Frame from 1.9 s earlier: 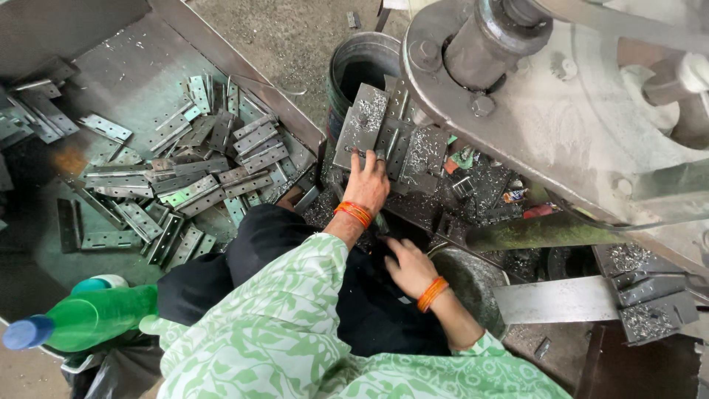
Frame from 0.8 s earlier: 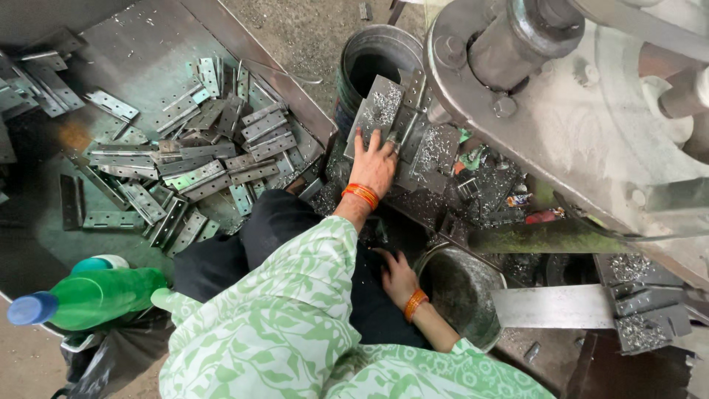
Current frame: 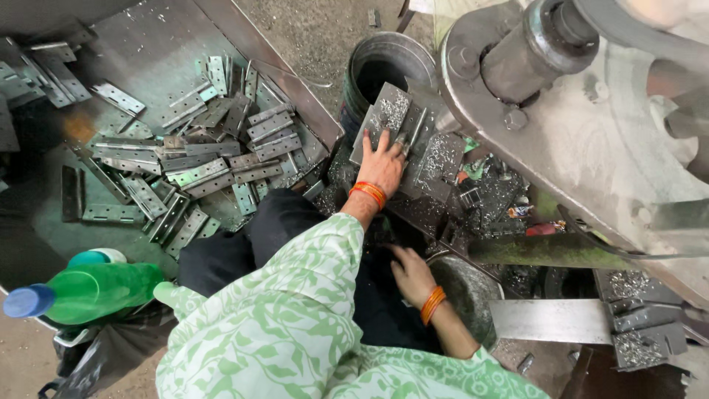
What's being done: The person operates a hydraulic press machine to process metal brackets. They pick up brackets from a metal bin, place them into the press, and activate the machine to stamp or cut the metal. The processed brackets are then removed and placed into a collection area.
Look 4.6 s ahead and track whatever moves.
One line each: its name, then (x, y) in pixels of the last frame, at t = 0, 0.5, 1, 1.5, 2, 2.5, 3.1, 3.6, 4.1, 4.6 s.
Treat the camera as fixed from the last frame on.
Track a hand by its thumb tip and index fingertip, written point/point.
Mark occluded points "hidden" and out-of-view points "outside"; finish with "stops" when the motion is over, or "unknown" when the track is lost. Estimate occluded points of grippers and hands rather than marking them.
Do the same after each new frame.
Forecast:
steel hinge bracket: (417, 131) (414, 128) (417, 133) (405, 154) (398, 178) (418, 187) (398, 164) (402, 163) (401, 152) (407, 151)
lever handle wrapped in black cloth: (388, 259) (383, 268) (380, 274) (396, 257) (395, 258) (410, 260) (410, 260) (402, 248) (386, 266) (384, 276)
left hand: (400, 163)/(400, 152) (400, 157)/(403, 141) (400, 159)/(400, 148) (392, 188)/(390, 177) (385, 200)/(387, 187) (396, 175)/(393, 166) (388, 190)/(388, 174) (390, 188)/(388, 177) (391, 184)/(391, 173) (390, 172)/(391, 161)
right hand: (393, 265)/(389, 246) (390, 273)/(384, 254) (381, 275)/(373, 260) (397, 259)/(393, 243) (390, 254)/(394, 230) (436, 199)/(444, 186) (406, 205)/(405, 186) (395, 253)/(407, 218) (385, 277)/(397, 244) (381, 285)/(391, 250)

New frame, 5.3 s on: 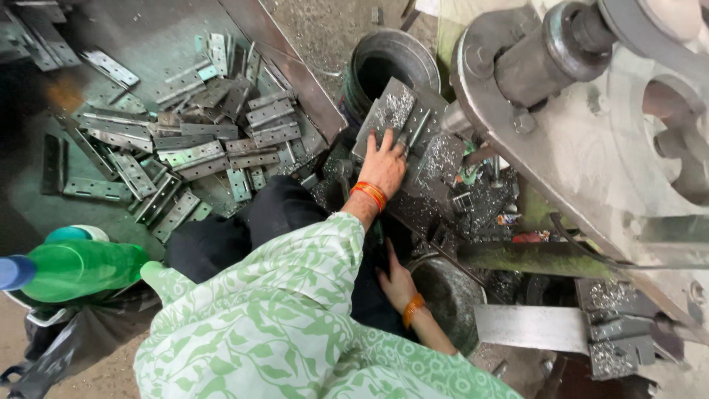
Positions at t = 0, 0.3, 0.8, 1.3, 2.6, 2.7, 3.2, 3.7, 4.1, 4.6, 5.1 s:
steel hinge bracket: (417, 131) (420, 129) (376, 123) (274, 119) stops
steel hinge bracket: (277, 135) (277, 135) (277, 135) (277, 135) (286, 146) (285, 146) (284, 141) (307, 133) (397, 161) (422, 134) (422, 136)
lever handle wrapped in black cloth: (381, 260) (391, 261) (394, 260) (396, 250) (399, 249) (399, 249) (399, 247) (396, 248) (399, 250) (397, 249) (375, 271)
left hand: (401, 164)/(400, 156) (406, 164)/(405, 154) (381, 152)/(381, 136) (269, 149)/(271, 138) (284, 163)/(280, 144) (284, 162)/(279, 143) (279, 155)/(274, 139) (283, 136)/(276, 111) (376, 151)/(375, 126) (393, 186)/(394, 173) (395, 178)/(398, 163)
right hand: (379, 267)/(391, 235) (388, 268)/(396, 238) (388, 264)/(398, 234) (394, 255)/(397, 228) (398, 252)/(399, 227) (398, 252)/(399, 227) (398, 250)/(398, 226) (395, 249)/(396, 224) (393, 249)/(396, 224) (392, 250)/(396, 226) (375, 276)/(374, 249)

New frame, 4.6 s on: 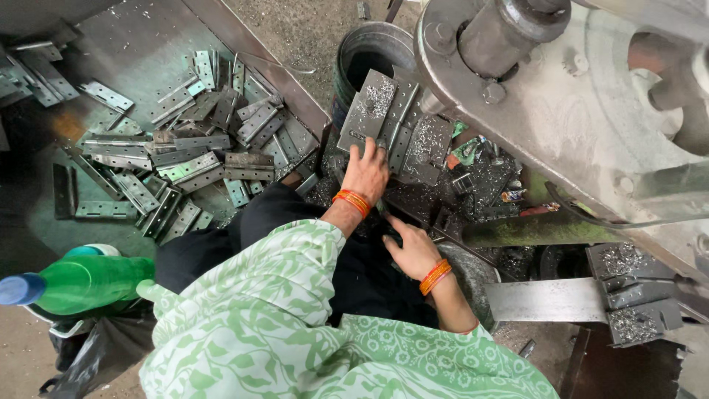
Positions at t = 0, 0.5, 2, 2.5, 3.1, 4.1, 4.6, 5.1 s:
steel hinge bracket: (400, 120) (400, 121) (398, 110) (397, 109) (388, 161) (409, 168) (389, 150) (391, 141)
lever handle wrapped in black cloth: (390, 237) (375, 262) (380, 247) (371, 259) (387, 248) (404, 257) (404, 257) (384, 251)
left hand: (381, 176)/(381, 163) (381, 167)/(383, 152) (384, 146)/(386, 135) (388, 145)/(388, 133) (375, 190)/(373, 183) (385, 159)/(383, 146) (377, 180)/(378, 165) (381, 165)/(381, 156)
right hand: (385, 239)/(387, 215) (376, 268)/(372, 241) (384, 247)/(379, 228) (377, 264)/(369, 246) (389, 244)/(382, 228) (433, 177)/(444, 159) (388, 188)/(392, 170) (382, 260)/(395, 227)

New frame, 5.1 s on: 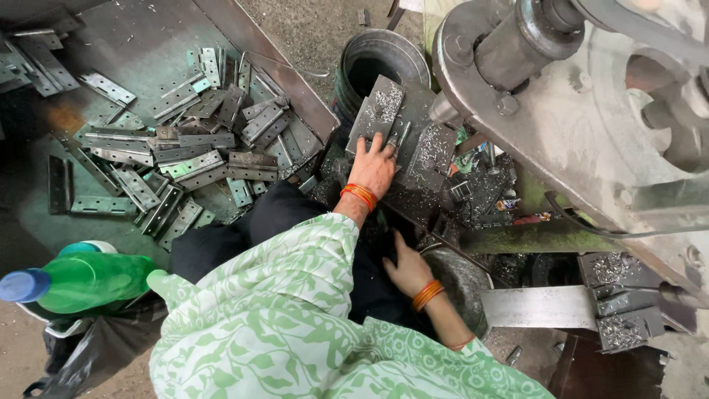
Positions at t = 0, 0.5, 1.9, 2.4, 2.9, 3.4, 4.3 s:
steel hinge bracket: (400, 143) (406, 136) (412, 123) (413, 119) (258, 126) stops
steel hinge bracket: (253, 166) (253, 166) (253, 166) (253, 166) (253, 166) (249, 154) (406, 124)
lever handle wrapped in black cloth: (387, 250) (395, 244) (392, 249) (382, 254) (392, 236) stops
left hand: (388, 166)/(389, 157) (392, 159)/(392, 152) (396, 158)/(395, 146) (398, 154)/(399, 143) (278, 141)/(272, 126) (256, 156)/(258, 148) (383, 149)/(390, 129)
right hand: (385, 260)/(398, 228) (393, 256)/(402, 225) (391, 259)/(399, 223) (385, 268)/(394, 233) (393, 243)/(401, 210) (391, 240)/(391, 215) (391, 240)/(393, 216)

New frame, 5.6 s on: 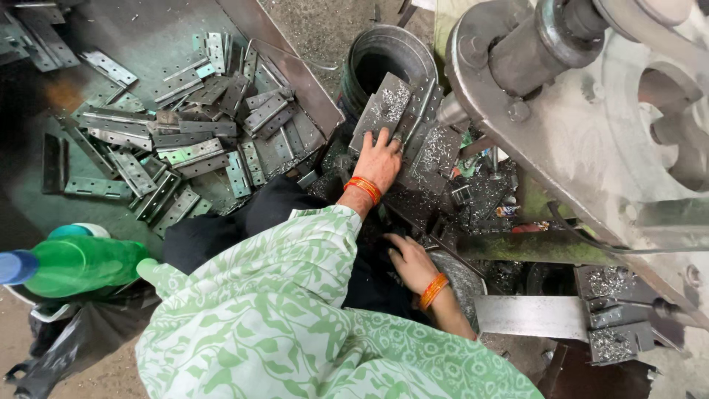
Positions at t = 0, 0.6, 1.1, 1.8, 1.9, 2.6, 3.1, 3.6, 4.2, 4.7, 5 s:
steel hinge bracket: (417, 111) (416, 103) (413, 117) (413, 112) (412, 113) (414, 113) (412, 126) (410, 129) (402, 164) (421, 177) (413, 167)
lever handle wrapped in black cloth: (388, 252) (384, 249) (373, 259) (376, 259) (380, 253) (380, 253) (386, 247) (385, 243) (388, 243) (399, 260) (399, 260)
left hand: (393, 160)/(394, 153) (391, 149)/(392, 142) (394, 152)/(395, 143) (398, 146)/(396, 133) (398, 147)/(395, 134) (396, 150)/(393, 143) (389, 174)/(392, 156) (393, 162)/(391, 152) (386, 183)/(387, 171) (395, 166)/(397, 156) (380, 153)/(381, 132)
right hand: (393, 255)/(388, 238) (387, 252)/(384, 237) (378, 257)/(371, 244) (379, 257)/(375, 246) (385, 251)/(382, 239) (384, 252)/(382, 241) (388, 244)/(384, 232) (387, 242)/(383, 230) (384, 245)/(391, 215) (426, 195)/(439, 178) (426, 185)/(428, 178)

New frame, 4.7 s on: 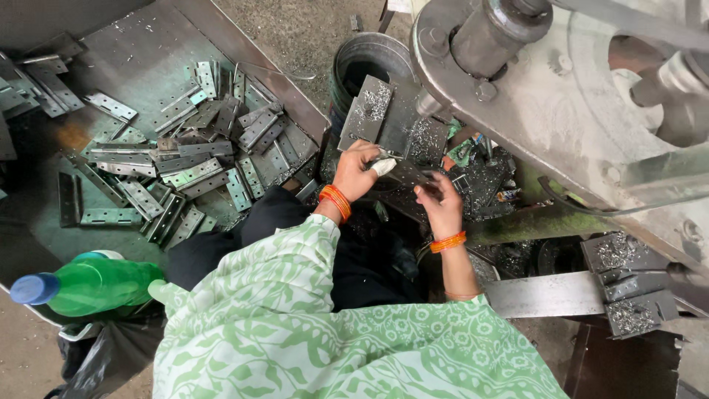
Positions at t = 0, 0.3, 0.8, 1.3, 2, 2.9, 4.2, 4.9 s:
steel hinge bracket: (408, 173) (399, 165) (390, 148) (389, 142) (392, 132) (398, 120) hidden hidden
lever handle wrapped in black cloth: (399, 255) (399, 255) (397, 220) (379, 258) (378, 259) (392, 247) (394, 245) (397, 244)
left hand: (383, 166)/(383, 157) (367, 157)/(366, 137) (379, 176)/(378, 167) (382, 164)/(382, 152) (379, 155)/(379, 147) (385, 157)/(384, 147) (244, 203)/(238, 192) (252, 207)/(251, 206)
right hand: (418, 190)/(428, 173) (415, 180)/(416, 173) (390, 218)/(393, 197) (376, 266)/(390, 240) (376, 264)/(387, 236) (388, 254)/(398, 229) (397, 239)/(387, 221) (399, 239)/(389, 221)

